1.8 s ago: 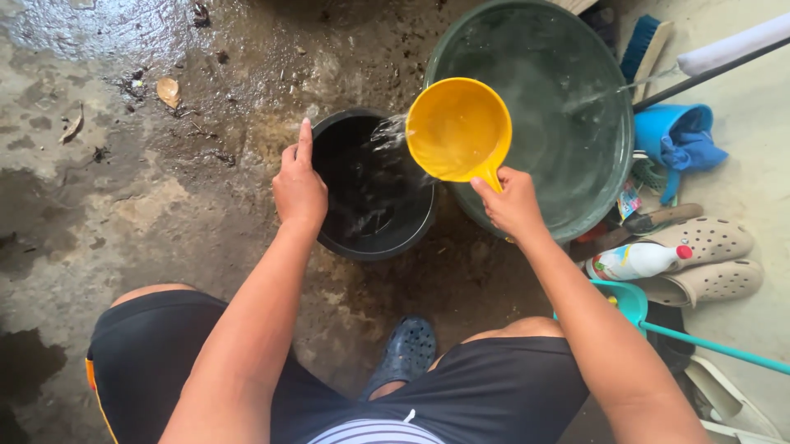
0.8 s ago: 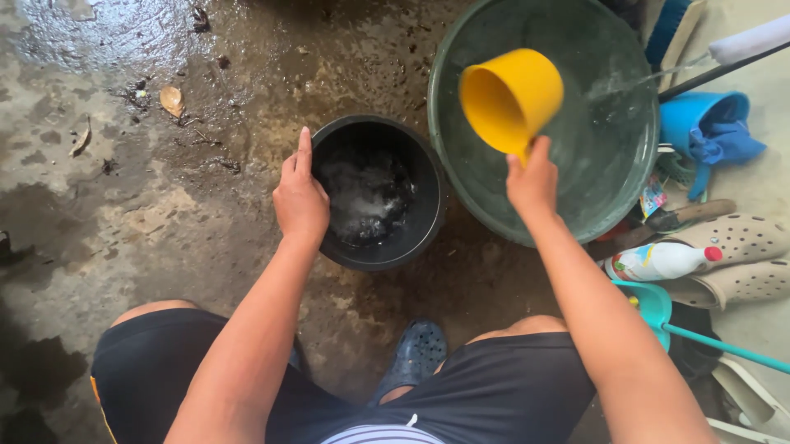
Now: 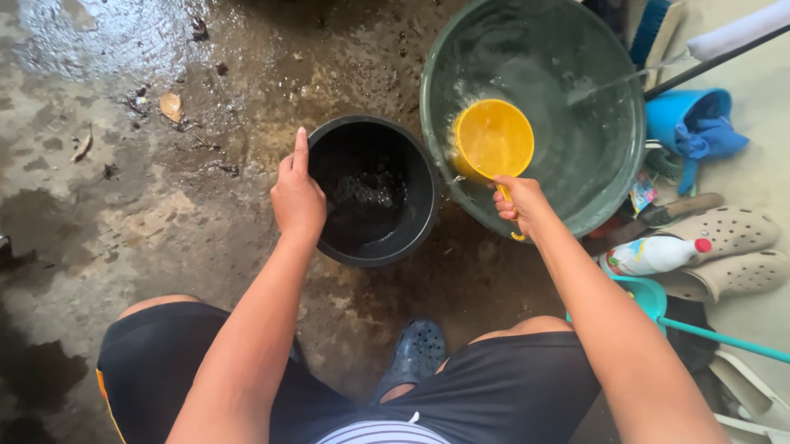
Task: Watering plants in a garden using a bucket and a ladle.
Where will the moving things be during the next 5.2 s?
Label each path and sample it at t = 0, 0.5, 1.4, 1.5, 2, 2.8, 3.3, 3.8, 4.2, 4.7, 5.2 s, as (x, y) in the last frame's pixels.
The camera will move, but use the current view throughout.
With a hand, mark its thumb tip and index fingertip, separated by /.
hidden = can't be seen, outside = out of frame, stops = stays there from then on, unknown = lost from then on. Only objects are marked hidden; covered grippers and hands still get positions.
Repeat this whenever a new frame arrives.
yellow plastic ladle: (492, 142) (465, 138) (405, 133) (399, 131) (512, 124) (487, 147) (467, 129) (440, 123) (415, 115) (514, 121) (496, 151)
left hand: (304, 178)/(299, 128) (303, 181)/(299, 128) (302, 182)/(297, 128) (302, 181)/(297, 128) (304, 176)/(294, 150) (304, 174)/(296, 151) (302, 174)/(294, 151) (300, 174)/(292, 149) (300, 175)/(294, 147) (303, 179)/(282, 150) (304, 201)/(285, 197)
right hand: (498, 178)/(493, 187) (480, 188)/(490, 201) (442, 180)/(452, 159) (442, 180)/(453, 152) (513, 168)/(527, 154) (494, 183)/(488, 192) (477, 180)/(483, 193) (464, 172)/(469, 164) (452, 170)/(465, 144) (516, 171)/(529, 156) (501, 186)/(502, 193)

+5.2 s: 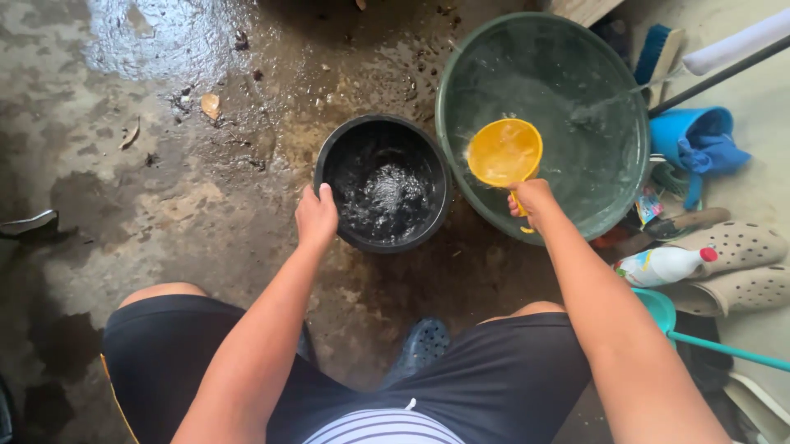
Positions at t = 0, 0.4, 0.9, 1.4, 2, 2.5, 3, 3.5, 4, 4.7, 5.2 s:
yellow plastic ladle: (505, 153) (500, 133) (481, 124) (476, 103) (536, 114) (579, 116) outside hidden hidden hidden hidden
black bucket with wire handle: (383, 184) (383, 184) (383, 184) (381, 181) (391, 172) (394, 172) (461, 205) hidden hidden hidden hidden
left hand: (325, 187)/(307, 184) (326, 173)/(300, 158) (330, 162)/(307, 138) (330, 140)/(324, 123) (404, 128)/(381, 150) (411, 169)/(390, 193) (501, 223)/(456, 281) unknown
right hand: (509, 186)/(510, 192) (508, 180)/(504, 186) (496, 174)/(503, 187) (498, 164)/(512, 144) (530, 155)/(519, 161) (564, 169)/(550, 178) outside unknown

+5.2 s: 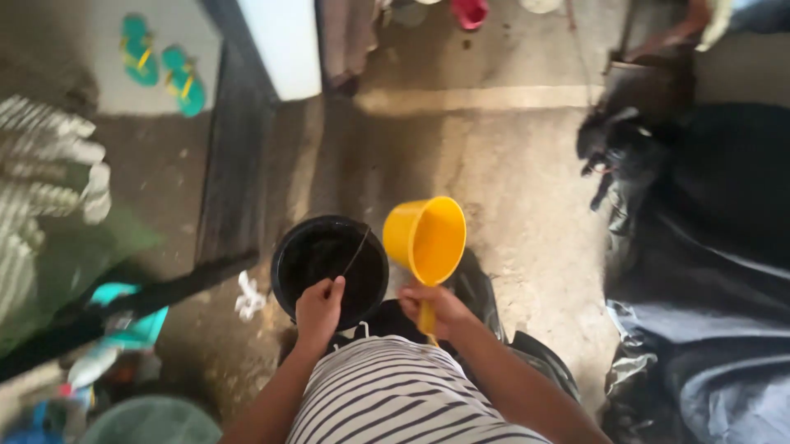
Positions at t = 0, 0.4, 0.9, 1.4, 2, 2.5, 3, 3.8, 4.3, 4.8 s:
yellow plastic ladle: (426, 241) (517, 160) (624, 55) outside outside outside outside outside outside outside
black bucket with wire handle: (330, 270) (435, 166) (540, 62) outside outside outside outside outside outside outside
left hand: (342, 279)/(336, 299) (452, 170)/(446, 187) (547, 60)/(542, 80) outside outside outside outside outside outside outside
right hand: (409, 290)/(411, 297) (464, 179)/(463, 163) (564, 58)/(559, 48) outside outside outside outside outside outside outside

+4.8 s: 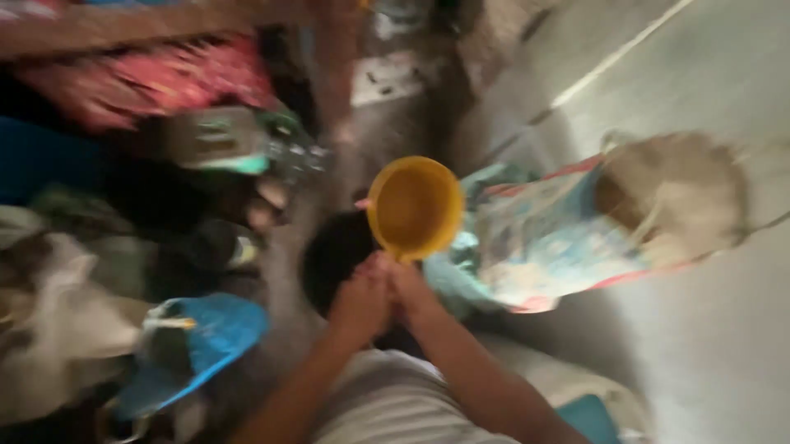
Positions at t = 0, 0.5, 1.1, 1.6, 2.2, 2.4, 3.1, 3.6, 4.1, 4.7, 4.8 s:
yellow plastic ladle: (415, 208) (453, 58) outside outside outside outside outside outside outside outside outside
black bucket with wire handle: (352, 264) (386, 71) outside outside outside outside outside outside outside outside outside
left hand: (387, 281)/(383, 264) (412, 63)/(393, 79) outside outside outside outside outside outside outside outside outside
right hand: (382, 262)/(375, 264) (409, 90)/(406, 91) outside outside outside outside outside outside outside outside outside

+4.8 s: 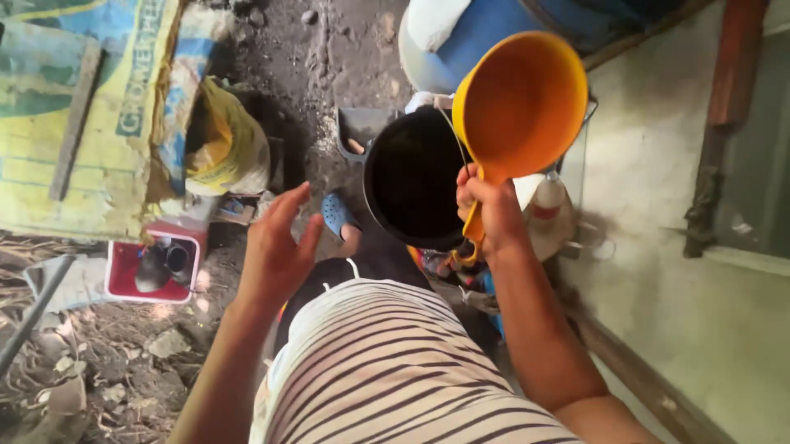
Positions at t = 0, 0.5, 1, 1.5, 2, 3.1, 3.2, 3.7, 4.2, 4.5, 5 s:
yellow plastic ladle: (521, 106) outside outside outside outside outside outside outside outside hidden hidden
black bucket with wire handle: (426, 180) outside outside outside outside outside outside outside outside hidden hidden
left hand: (322, 221)/(309, 189) (275, 19)/outside outside outside outside outside outside outside outside unknown
right hand: (467, 186)/(472, 180) outside outside outside outside outside outside outside outside unknown

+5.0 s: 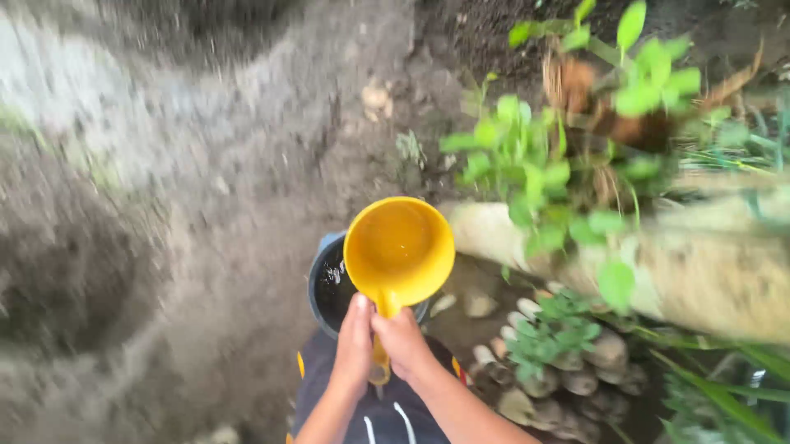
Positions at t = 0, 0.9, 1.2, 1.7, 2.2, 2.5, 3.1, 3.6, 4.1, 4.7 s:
yellow plastic ladle: (399, 252) outside outside outside outside outside outside outside outside outside
black bucket with wire handle: (349, 287) outside outside outside outside outside outside outside outside outside
left hand: (356, 299)/(375, 300) outside outside outside outside outside outside outside outside outside
right hand: (363, 310)/(357, 306) outside outside outside outside outside outside outside outside outside

